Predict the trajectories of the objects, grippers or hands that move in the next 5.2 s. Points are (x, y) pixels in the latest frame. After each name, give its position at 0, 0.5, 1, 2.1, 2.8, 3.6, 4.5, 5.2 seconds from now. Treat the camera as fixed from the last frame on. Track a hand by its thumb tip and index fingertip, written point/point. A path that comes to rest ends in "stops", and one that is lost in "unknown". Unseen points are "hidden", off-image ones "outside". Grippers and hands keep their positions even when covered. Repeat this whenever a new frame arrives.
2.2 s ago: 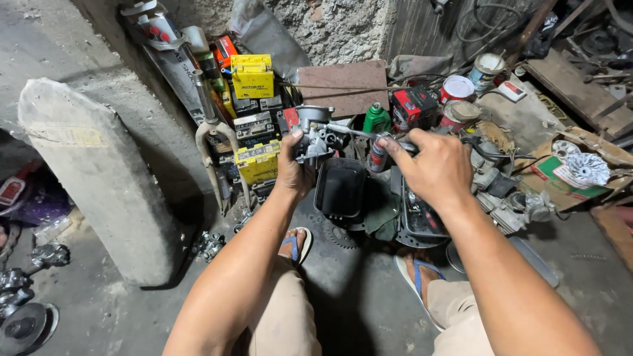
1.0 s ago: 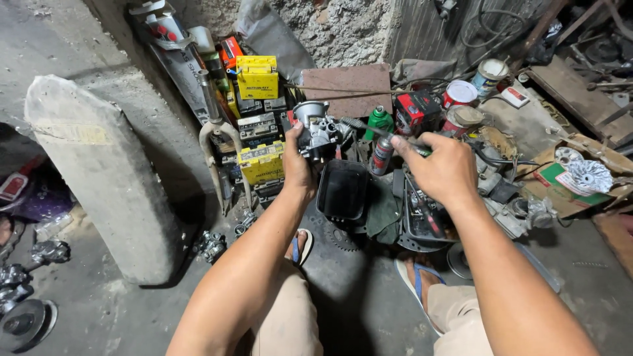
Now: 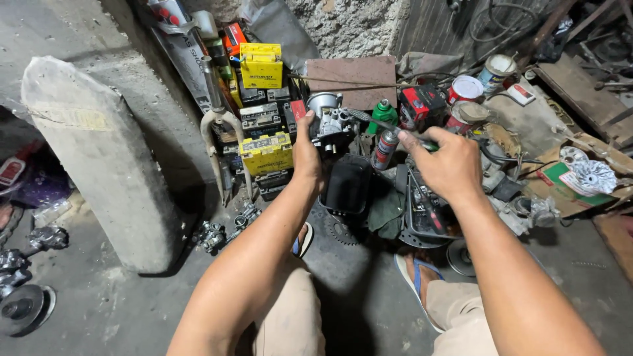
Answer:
green-handled cleaning brush: (393, 129) (390, 129) (382, 132) (389, 133) (381, 184) (397, 155) (384, 136) (374, 143)
left hand: (312, 105)/(325, 120) (318, 113)/(323, 131) (331, 111)/(326, 138) (333, 133)/(322, 116) (311, 115)/(314, 129) (322, 113)/(335, 122) (310, 110)/(317, 111) (312, 108)/(315, 108)
right hand: (407, 139)/(418, 146) (407, 139)/(420, 146) (399, 141)/(420, 145) (420, 139)/(432, 151) (396, 187)/(398, 182) (402, 159)/(409, 154) (401, 144)/(410, 161) (384, 150)/(403, 166)

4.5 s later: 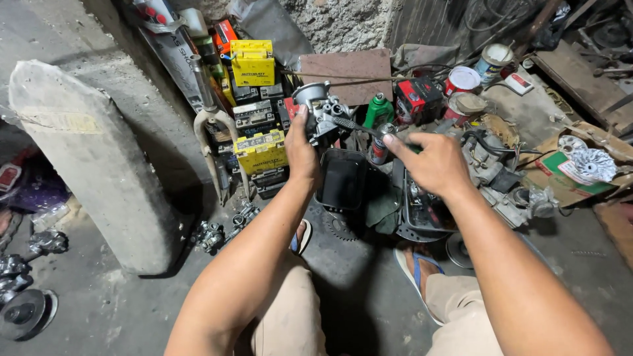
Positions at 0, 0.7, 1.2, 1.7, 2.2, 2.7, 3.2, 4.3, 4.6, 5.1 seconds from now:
silver metal carburetor: (321, 111) (321, 108) (314, 113) (318, 114) (321, 119) (327, 122) (329, 128) (319, 127) (315, 126) (323, 128)
green-handled cleaning brush: (376, 133) (367, 140) (365, 133) (366, 135) (367, 135) (373, 129) (393, 129) (386, 134) (391, 128) (391, 127)
left hand: (301, 109)/(309, 109) (303, 106)/(307, 106) (308, 100)/(302, 109) (312, 103)/(304, 114) (314, 109)/(305, 127) (319, 112)/(308, 128) (324, 128)/(325, 122) (308, 124)/(312, 118) (300, 120)/(308, 113) (308, 120)/(319, 114)
right hand: (393, 141)/(403, 157) (376, 147)/(396, 162) (380, 148)/(389, 152) (385, 144)/(398, 157) (385, 147)/(398, 152) (391, 138)/(405, 145) (406, 138)/(409, 151) (404, 141)/(416, 143) (406, 137)/(417, 140) (406, 135)/(418, 139)

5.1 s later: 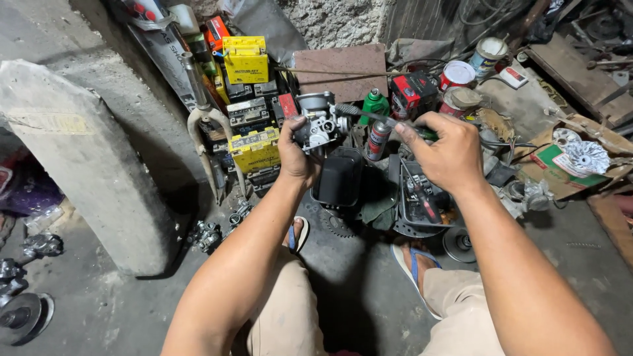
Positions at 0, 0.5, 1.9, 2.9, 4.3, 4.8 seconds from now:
silver metal carburetor: (318, 123) (318, 124) (347, 132) (346, 124) (351, 123) (354, 122)
green-handled cleaning brush: (387, 121) (379, 125) (388, 118) (393, 121) (398, 85) (416, 93)
left hand: (303, 115)/(314, 108) (300, 115)/(315, 112) (337, 115)/(346, 125) (342, 120)/(330, 122) (368, 147)/(324, 105) (376, 146)/(325, 103)
right hand: (402, 128)/(414, 133) (396, 133)/(411, 133) (399, 127)/(414, 128) (408, 136)/(419, 131) (383, 119)/(387, 117) (383, 114)/(382, 117)

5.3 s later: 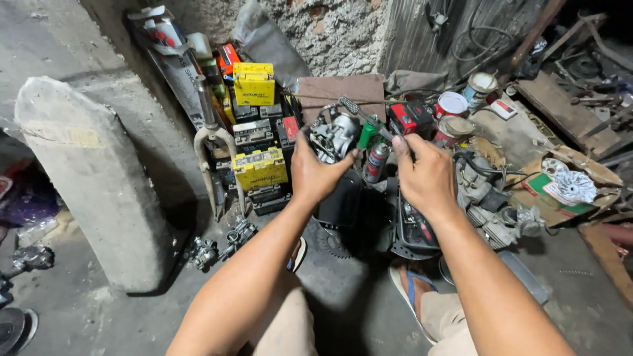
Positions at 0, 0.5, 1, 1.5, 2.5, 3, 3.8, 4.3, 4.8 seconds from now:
green-handled cleaning brush: (381, 129) (375, 139) (375, 141) (379, 142) (374, 156) (378, 151) (399, 133) (367, 213) (405, 157)
left hand: (356, 155)/(316, 130) (354, 154)/(310, 122) (352, 165)/(314, 123) (351, 155)/(312, 128) (356, 158)/(315, 121) (351, 156)/(309, 118) (349, 155)/(311, 125) (356, 161)/(334, 135) (354, 164)/(332, 139)
right hand: (398, 140)/(398, 152) (392, 152)/(398, 155) (392, 153)/(396, 154) (397, 156)/(401, 155) (392, 169)/(396, 173) (397, 164)/(404, 165) (412, 146)/(412, 152) (381, 215)/(384, 212) (410, 161)/(425, 167)

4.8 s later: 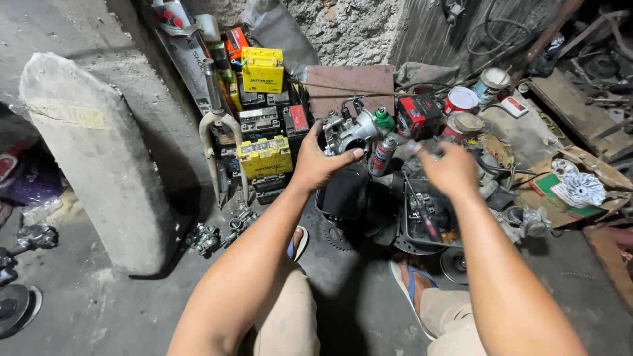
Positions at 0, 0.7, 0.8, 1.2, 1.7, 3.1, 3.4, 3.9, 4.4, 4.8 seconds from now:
silver metal carburetor: (350, 132) (359, 140) (357, 138) (355, 130) (335, 122) (336, 114) (338, 116) (334, 113) (329, 106) (330, 105)
green-handled cleaning brush: (415, 148) (403, 140) (400, 140) (399, 142) (374, 146) (364, 148) (365, 150) (366, 150) (361, 148) (359, 151)
left hand: (365, 153)/(344, 126) (368, 161)/(342, 131) (369, 157)/(347, 130) (367, 154)/(340, 126) (359, 142)/(318, 115) (360, 136)/(313, 114) (363, 140)/(314, 115) (362, 135)/(312, 110) (363, 126)/(307, 98) (365, 125)/(307, 96)
right hand: (421, 152)/(435, 160) (404, 143)/(423, 138) (400, 141)/(418, 139) (407, 144)/(425, 153) (387, 155)/(396, 159) (367, 158)/(381, 168) (368, 161)/(384, 172) (369, 161)/(384, 171) (361, 162)/(378, 168) (363, 167)/(375, 174)

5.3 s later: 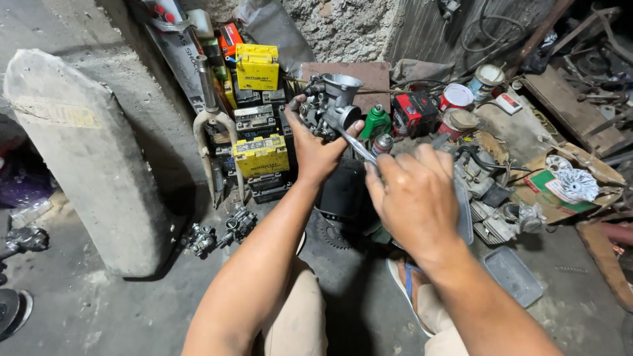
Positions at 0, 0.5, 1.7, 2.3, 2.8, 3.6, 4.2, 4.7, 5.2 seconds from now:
silver metal carburetor: (329, 104) (332, 103) (331, 107) (334, 112) (345, 120) (357, 124) (342, 124) stops
green-handled cleaning brush: (362, 150) (378, 144) (359, 143) (383, 140) (377, 139) (382, 137) (401, 134) (368, 198) (411, 137)
left hand: (358, 124)/(301, 96) (358, 126)/(302, 94) (356, 129)/(305, 100) (358, 133)/(308, 101) (369, 146)/(321, 105) (375, 152)/(333, 109) (358, 148)/(318, 107) (355, 151)/(317, 103) (353, 153)/(321, 104)
right hand: (368, 166)/(380, 169) (384, 160)/(394, 161) (376, 162)/(380, 161) (396, 155)/(397, 156) (395, 157)/(400, 154) (394, 151)/(397, 148) (412, 150)/(416, 146) (379, 205)/(382, 200) (423, 145)/(430, 147)

